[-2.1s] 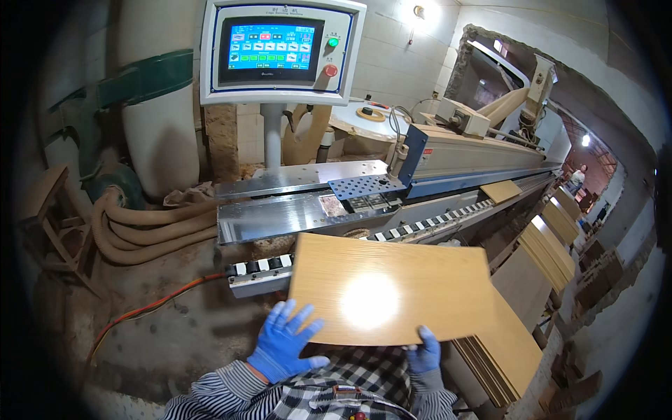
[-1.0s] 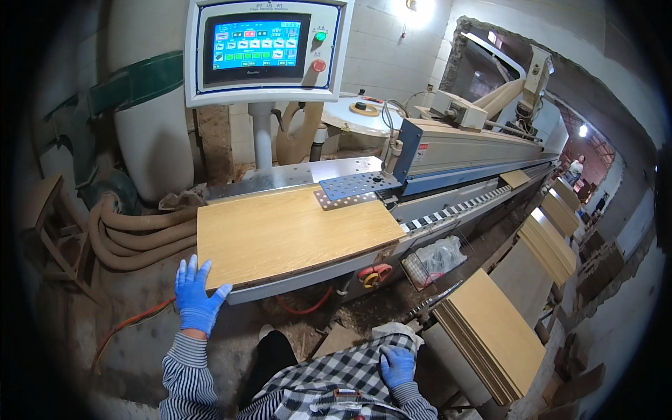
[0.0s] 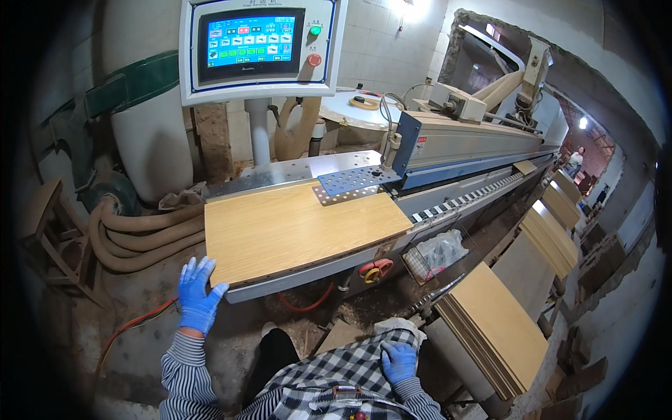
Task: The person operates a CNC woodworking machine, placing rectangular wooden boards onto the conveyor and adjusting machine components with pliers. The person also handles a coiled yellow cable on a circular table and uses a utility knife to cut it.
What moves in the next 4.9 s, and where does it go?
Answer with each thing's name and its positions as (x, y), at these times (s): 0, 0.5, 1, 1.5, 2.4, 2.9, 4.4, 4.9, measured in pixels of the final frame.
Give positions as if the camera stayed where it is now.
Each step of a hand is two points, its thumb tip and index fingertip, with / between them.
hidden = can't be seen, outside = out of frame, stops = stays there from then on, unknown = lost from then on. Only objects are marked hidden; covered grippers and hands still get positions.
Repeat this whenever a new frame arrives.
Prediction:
light wood rectangular board: (304, 231) (347, 220) (520, 171) stops
light wood rectangular board: (499, 322) (499, 322) (501, 321) (498, 322) (458, 321) (334, 277) (300, 232) (307, 232)
left hand: (224, 287)/(211, 263) (281, 273)/(265, 246) (278, 270)/(267, 250) (277, 269)/(267, 251) (301, 302)/(287, 268) (276, 339)/(257, 312) (218, 289)/(204, 267) (224, 287)/(209, 264)
right hand: (383, 354)/(384, 346) (418, 322)/(422, 311) (450, 310)/(451, 296) (485, 339)/(472, 344) (478, 363)/(471, 361) (357, 302)/(353, 300) (375, 353)/(376, 345) (375, 353)/(375, 344)

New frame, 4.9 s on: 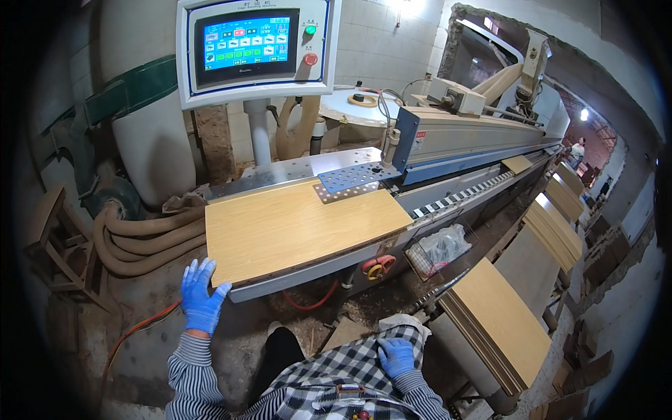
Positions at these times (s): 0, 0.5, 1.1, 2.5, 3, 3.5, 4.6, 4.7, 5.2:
light wood rectangular board: (304, 229) (340, 220) (526, 169) stops
light wood rectangular board: (502, 318) (502, 318) (502, 312) (447, 310) (331, 263) (303, 232) (302, 230) (305, 229) (328, 224)
left hand: (228, 287)/(212, 265) (276, 273)/(263, 246) (281, 272)/(273, 249) (311, 308)/(298, 273) (256, 333)/(235, 303) (229, 284)/(213, 259) (217, 290)/(204, 265) (222, 288)/(209, 263) (260, 277)/(242, 250)
right hand: (379, 350)/(379, 341) (417, 317)/(418, 307) (443, 323)/(446, 312) (467, 348)/(460, 344) (327, 293)/(319, 293) (374, 341)/(376, 330) (379, 349)/(379, 340) (379, 349)/(379, 340) (420, 315)/(422, 304)

